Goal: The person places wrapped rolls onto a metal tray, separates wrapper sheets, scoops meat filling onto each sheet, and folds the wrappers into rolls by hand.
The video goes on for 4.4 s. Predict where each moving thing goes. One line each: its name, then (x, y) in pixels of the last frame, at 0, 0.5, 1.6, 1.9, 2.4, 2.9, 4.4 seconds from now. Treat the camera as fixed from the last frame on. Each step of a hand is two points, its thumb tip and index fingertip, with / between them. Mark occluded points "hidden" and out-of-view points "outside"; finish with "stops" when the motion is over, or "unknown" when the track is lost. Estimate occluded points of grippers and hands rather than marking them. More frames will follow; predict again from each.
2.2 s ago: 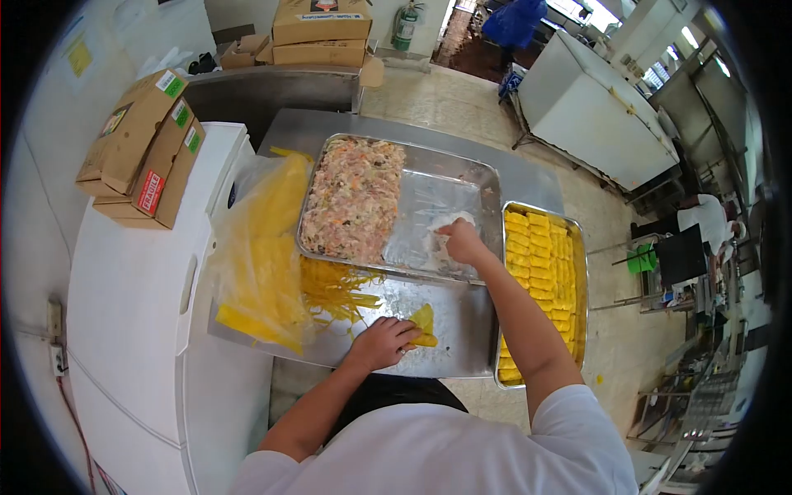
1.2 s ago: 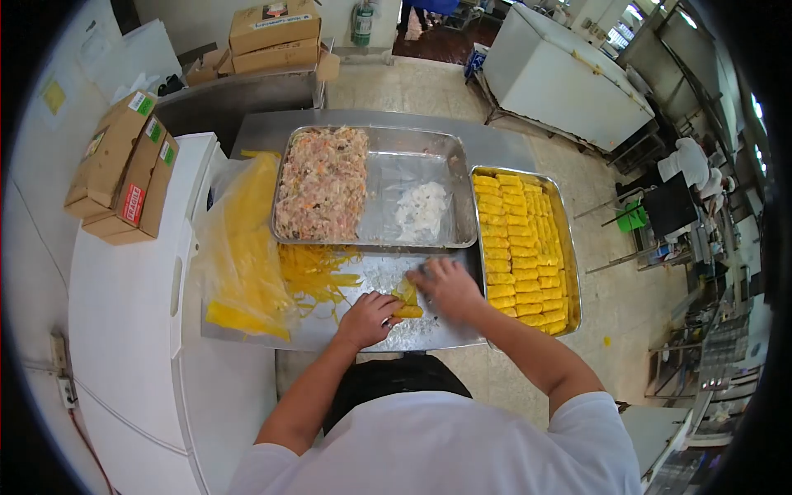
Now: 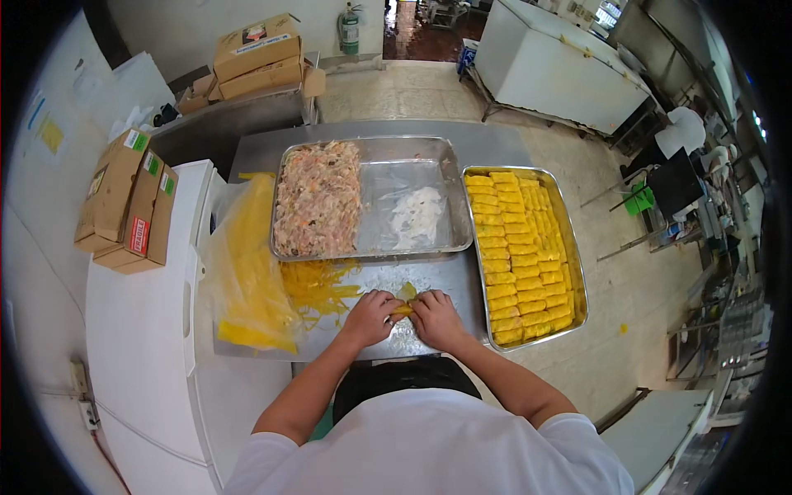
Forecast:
yellow wrapped roll: (403, 308) (402, 292) (435, 315) (535, 284) (542, 245) (542, 244) hidden
left hand: (399, 318)/(400, 304) (401, 302)/(401, 285) (397, 314)/(389, 296) (455, 314)/(446, 296) (472, 329)/(461, 315) (470, 329)/(458, 316) (255, 335)/(248, 325)
right hand: (413, 318)/(413, 305) (413, 301)/(414, 280) (429, 325)/(423, 317) (528, 292)/(523, 288) (547, 247)/(539, 235) (544, 243)/(543, 238) (270, 372)/(257, 356)

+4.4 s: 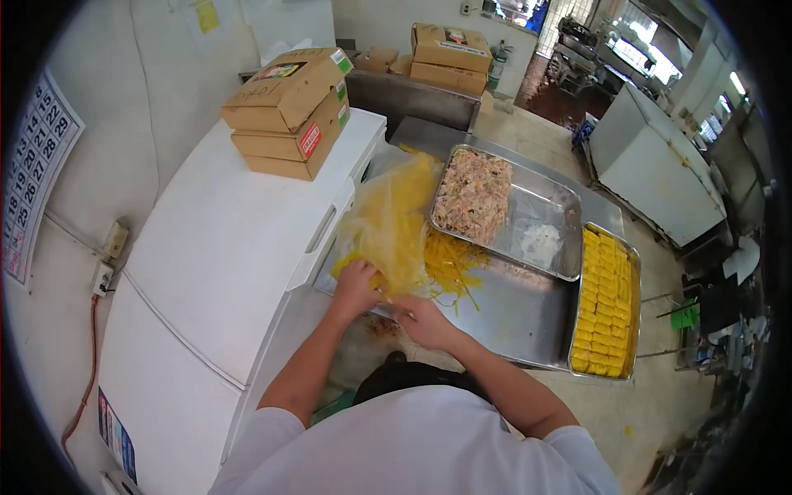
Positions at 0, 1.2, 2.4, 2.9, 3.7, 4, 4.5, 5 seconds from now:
yellow wrapper sheet: hidden (386, 285) (483, 312) (504, 319) (513, 323) (509, 312) stops
left hand: (378, 282)/(376, 271) (367, 275)/(357, 261) (378, 228)/(373, 225) (375, 256)/(369, 249) (510, 299)/(505, 289) (503, 282)/(495, 266) (510, 331)/(510, 311) (498, 323)/(495, 316)
right hand: (400, 316)/(390, 297) (403, 275)/(395, 278) (521, 324)/(515, 327) (533, 323)/(534, 335) (541, 330)/(542, 318) (534, 339)/(534, 332) (543, 309)/(542, 298) (536, 337)/(537, 331)

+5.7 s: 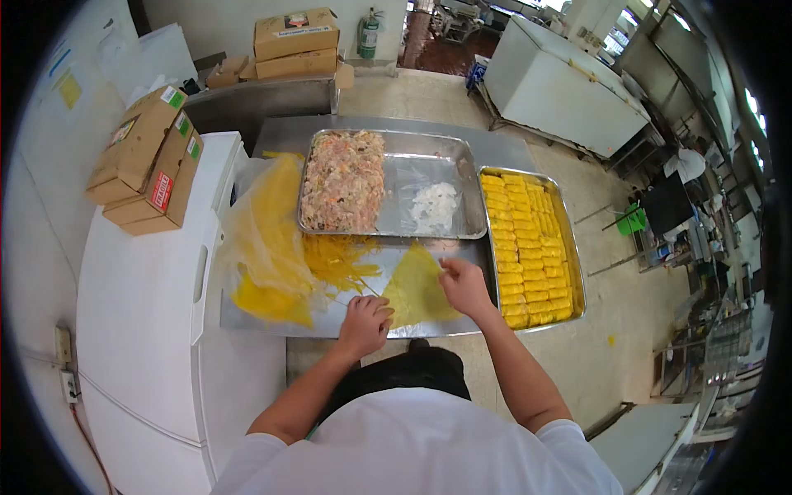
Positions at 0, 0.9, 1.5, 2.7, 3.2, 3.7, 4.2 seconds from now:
portion of meat filling: hidden hidden (382, 215) (392, 218) (411, 296) (412, 301) (420, 301)
right hand: (443, 275)/(443, 262) (383, 174)/(380, 176) (380, 213)/(379, 214) (389, 211)/(380, 214) (413, 296)/(406, 298) (423, 305)/(421, 300) (437, 298)/(435, 294)

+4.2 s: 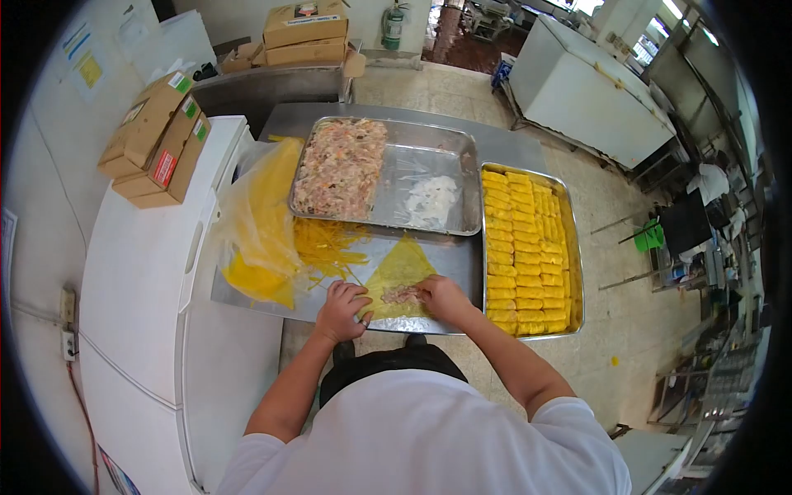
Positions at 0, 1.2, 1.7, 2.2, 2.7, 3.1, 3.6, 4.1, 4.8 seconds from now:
left hand: (368, 315)/(368, 303) (365, 310)/(364, 301) (364, 312)/(356, 301) (371, 310)/(361, 305) (374, 302)/(368, 304) (368, 306)/(365, 307) (407, 309)/(403, 293) (402, 323)/(407, 295) (390, 323)/(404, 279)
right hand: (420, 294)/(420, 290) (434, 262)/(432, 267) (381, 208)/(379, 204) (445, 295)/(448, 296) (440, 306)/(441, 308) (441, 301)/(440, 306) (426, 310)/(429, 311) (425, 300)/(427, 299) (389, 315)/(395, 302)

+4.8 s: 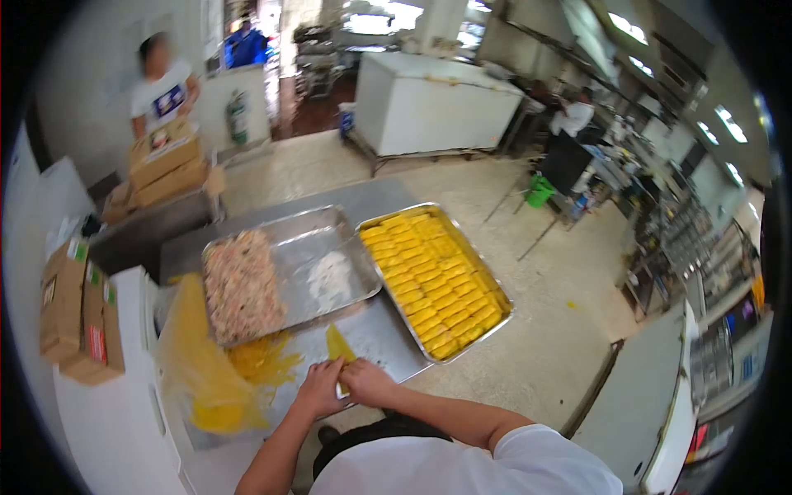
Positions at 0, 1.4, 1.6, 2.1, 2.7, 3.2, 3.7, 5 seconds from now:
yellow wrapper sheet: (339, 355) (347, 363) (347, 364) (347, 365) (354, 382) (349, 375) (347, 375) (344, 369)
left hand: (352, 397)/(342, 357) (353, 406)/(341, 361) (355, 409)/(343, 362) (355, 411)/(345, 366) (345, 406)/(353, 389) (346, 391)/(346, 383) (349, 396)/(345, 382) (344, 383)/(338, 367)
right hand: (347, 391)/(345, 379) (372, 379)/(355, 359) (375, 389)/(354, 362) (377, 396)/(356, 363) (371, 395)/(361, 386) (360, 389)/(357, 382) (359, 388)/(356, 382) (356, 380)/(353, 368)

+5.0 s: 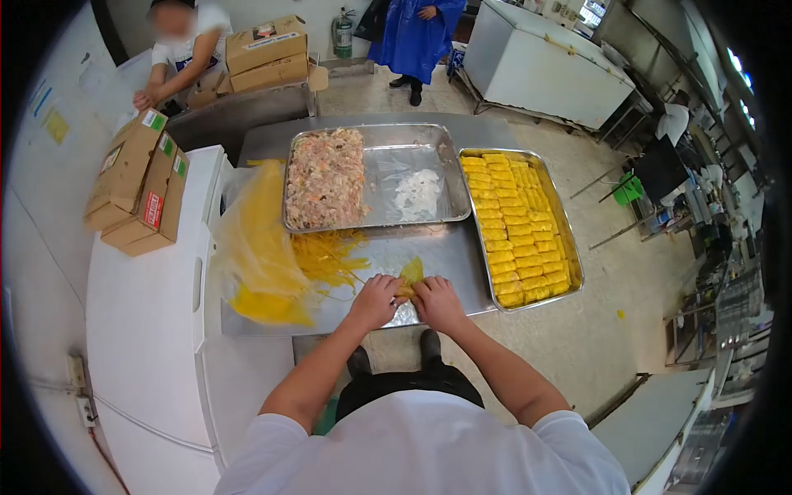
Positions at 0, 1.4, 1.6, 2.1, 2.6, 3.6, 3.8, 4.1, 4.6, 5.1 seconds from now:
left hand: (403, 300)/(403, 283) (489, 425)/(472, 417) (479, 443)/(461, 435) (469, 460)/(453, 453) (459, 457)/(444, 451) (450, 427)/(438, 417) (442, 395)/(430, 385) (433, 347)/(424, 334) (403, 305)/(404, 291) (404, 309)/(406, 295)
right hand: (416, 300)/(417, 288) (495, 407)/(489, 395) (487, 434)/(480, 423) (474, 452)/(467, 442) (473, 452)/(466, 441) (468, 413)/(461, 402) (465, 383)/(458, 371) (467, 346)/(460, 335) (417, 300)/(415, 291) (417, 308)/(417, 298)

